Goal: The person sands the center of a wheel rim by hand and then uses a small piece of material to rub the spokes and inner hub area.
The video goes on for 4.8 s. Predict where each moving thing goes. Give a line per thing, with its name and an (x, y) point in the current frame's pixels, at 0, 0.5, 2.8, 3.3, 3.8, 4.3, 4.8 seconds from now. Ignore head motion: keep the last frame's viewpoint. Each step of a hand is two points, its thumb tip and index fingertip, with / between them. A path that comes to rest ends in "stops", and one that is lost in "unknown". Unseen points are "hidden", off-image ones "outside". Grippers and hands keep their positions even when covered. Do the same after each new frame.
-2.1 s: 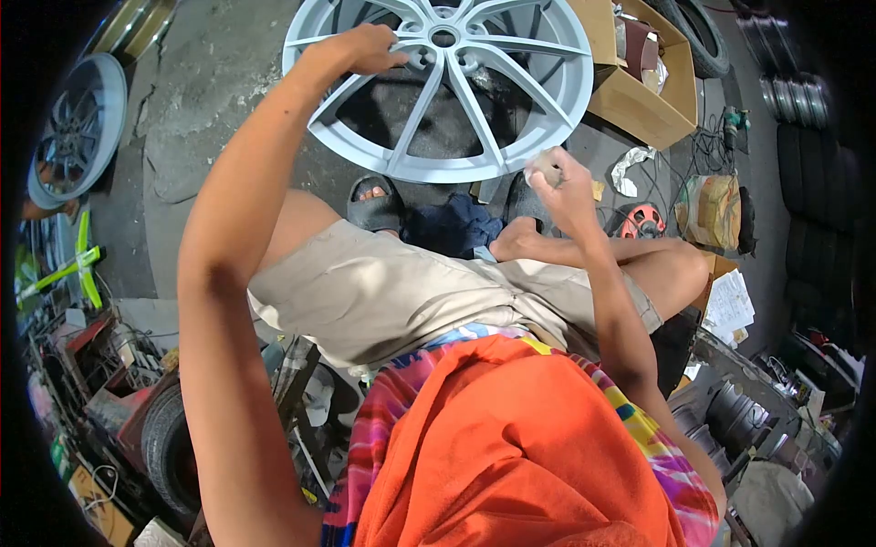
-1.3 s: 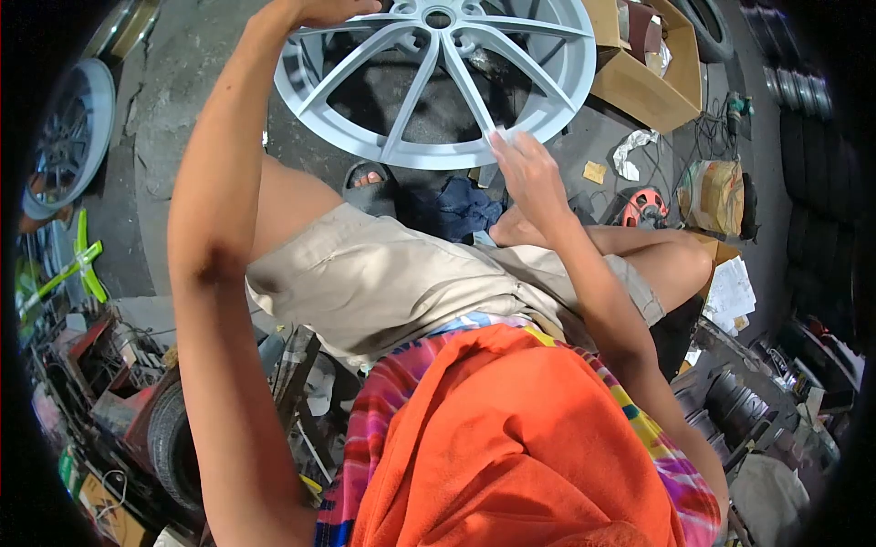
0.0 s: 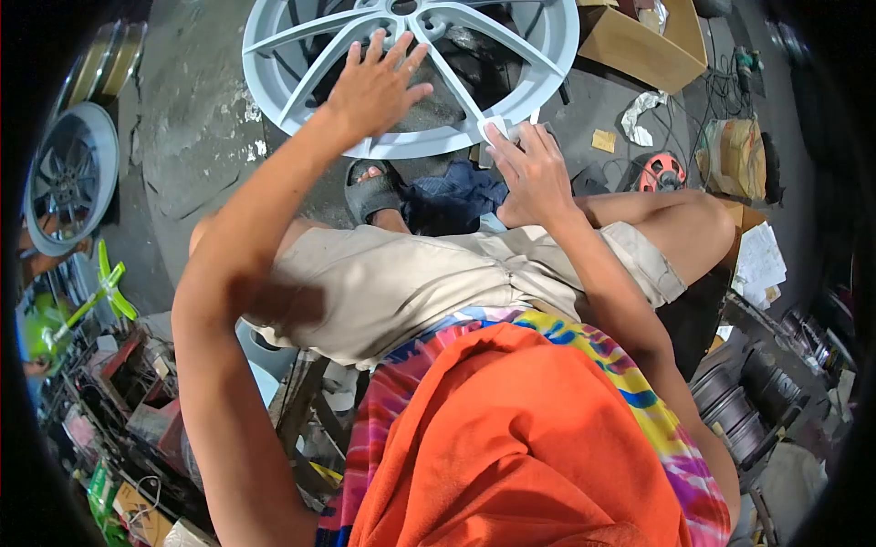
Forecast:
small piece of sandpaper: (495, 129) (471, 99) hidden hidden hidden (545, 20) outside
left hand: (425, 88)/(425, 42) outside unknown
right hand: (495, 155)/(488, 132) (474, 116)/(463, 95) unknown

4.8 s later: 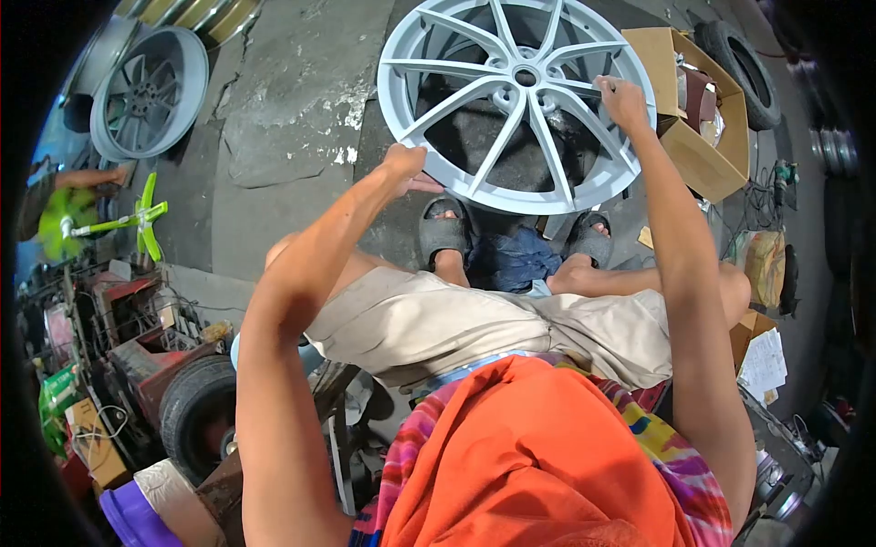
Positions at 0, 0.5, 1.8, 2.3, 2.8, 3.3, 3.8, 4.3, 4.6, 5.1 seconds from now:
small piece of sandpaper: (605, 85) (580, 125) (547, 115) (546, 113) (544, 105) (538, 172) (540, 212) (542, 215) (555, 230) (549, 214)
left hand: (428, 146)/(427, 156) (385, 70)/(378, 78) (470, 85)/(442, 99) (465, 87)/(451, 90) (445, 93)/(454, 82) (467, 78)/(436, 101) (469, 78)/(435, 99) (468, 78)/(433, 100) (449, 89)/(457, 72) (466, 79)/(432, 99)
right hand: (599, 79)/(598, 81) (575, 122)/(573, 118) (537, 133)/(539, 123) (538, 121)/(542, 123) (533, 122)/(538, 112) (546, 185)/(537, 170) (546, 221)/(533, 206) (543, 230)/(539, 212) (556, 246)/(550, 228) (553, 233)/(545, 218)

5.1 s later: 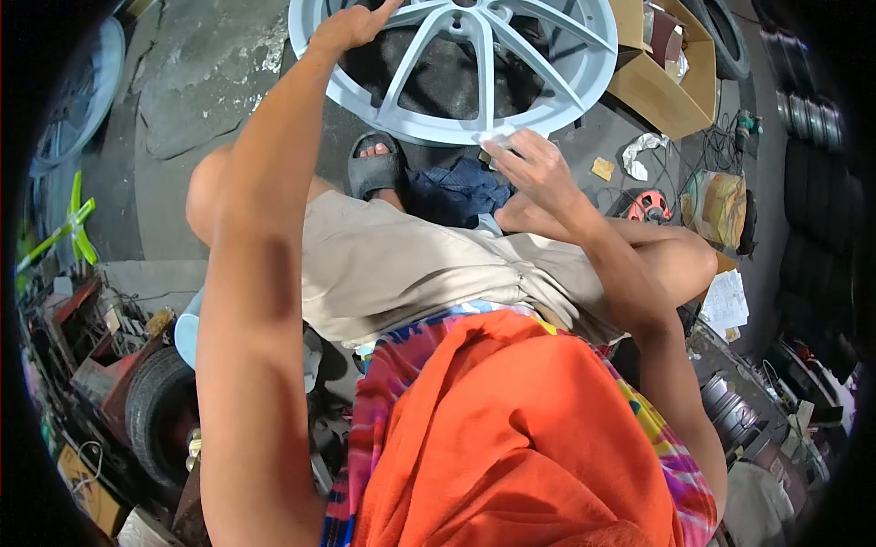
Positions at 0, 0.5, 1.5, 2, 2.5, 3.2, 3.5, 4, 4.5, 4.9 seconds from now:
small piece of sandpaper: (497, 142) (498, 142) (491, 116) (492, 113) (483, 31) (507, 125) (589, 20) (569, 60) (485, 28) (479, 24)
left hand: outside/(357, 26) outside/(356, 28) outside/(358, 27) (397, 2)/(361, 24) (398, 5)/(373, 27) (386, 11)/(380, 7) (394, 0)/(370, 26) outside outside outside
right hand: (502, 163)/(492, 146) (511, 165)/(503, 157) (491, 128)/(485, 111) (492, 136)/(483, 114) (477, 34)/(480, 29) (502, 134)/(497, 117) (580, 26)/(578, 25) (567, 48)/(565, 60) (469, 36)/(470, 27) (466, 29)/(468, 24)

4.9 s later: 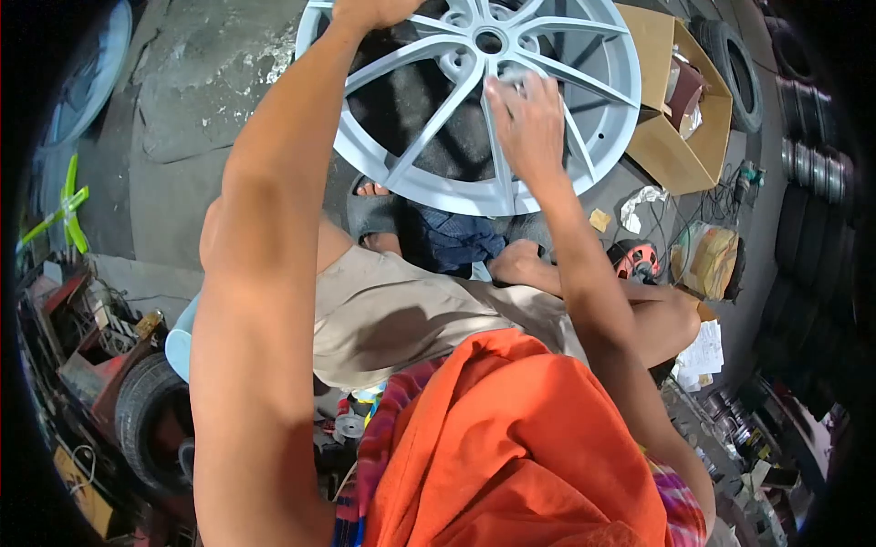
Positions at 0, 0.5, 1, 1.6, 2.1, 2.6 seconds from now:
small piece of sandpaper: (504, 85) (516, 204) (519, 166) (501, 73) (520, 217) (567, 222)
right hand: (490, 90)/(492, 82) (508, 214)/(508, 195) (506, 170)/(508, 154) (489, 83)/(491, 75) (509, 234)/(513, 212) (570, 213)/(566, 223)

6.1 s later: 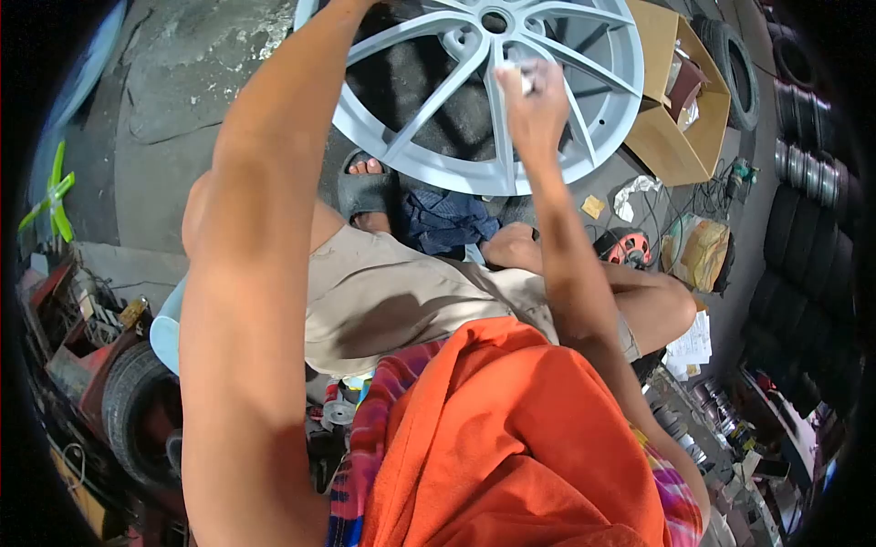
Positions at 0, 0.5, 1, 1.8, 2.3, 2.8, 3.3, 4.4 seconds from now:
small piece of sandpaper: hidden hidden hidden (581, 186) (537, 195) (627, 119) (604, 64) (554, 174)

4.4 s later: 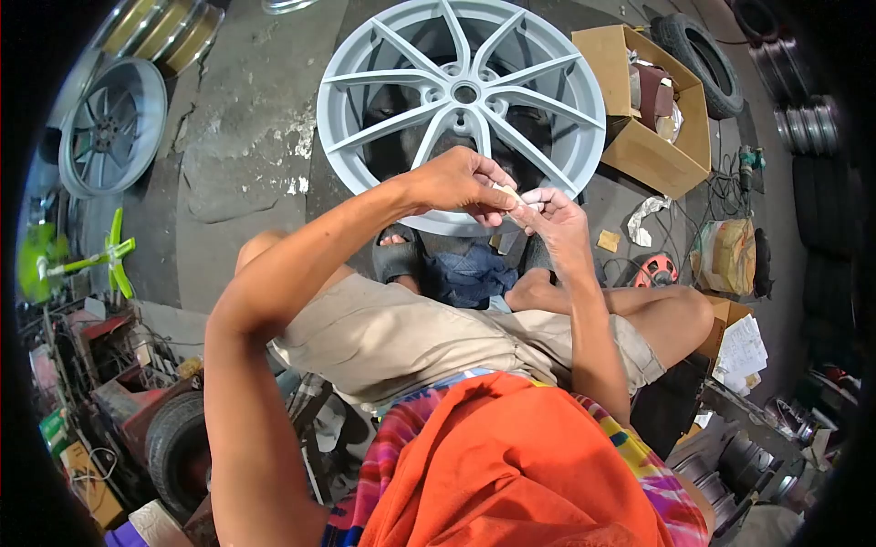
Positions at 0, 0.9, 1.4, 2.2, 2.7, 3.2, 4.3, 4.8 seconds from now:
small piece of sandpaper: (516, 198) (533, 193) (549, 221) (492, 202) (491, 219) (495, 199) (465, 101) (483, 116)
left hand: (513, 205)/(513, 198) (521, 198)/(509, 205) (484, 214)/(468, 203) (367, 71)/(354, 80) (367, 79)/(354, 86) (373, 81)/(355, 89) (359, 89)/(342, 94) (361, 93)/(344, 99)
right hand: (518, 205)/(523, 203) (532, 197)/(535, 174) (539, 223)/(537, 223) (495, 231)/(491, 206) (495, 230)/(490, 211) (497, 218)/(493, 197) (459, 105)/(465, 106) (483, 127)/(484, 124)

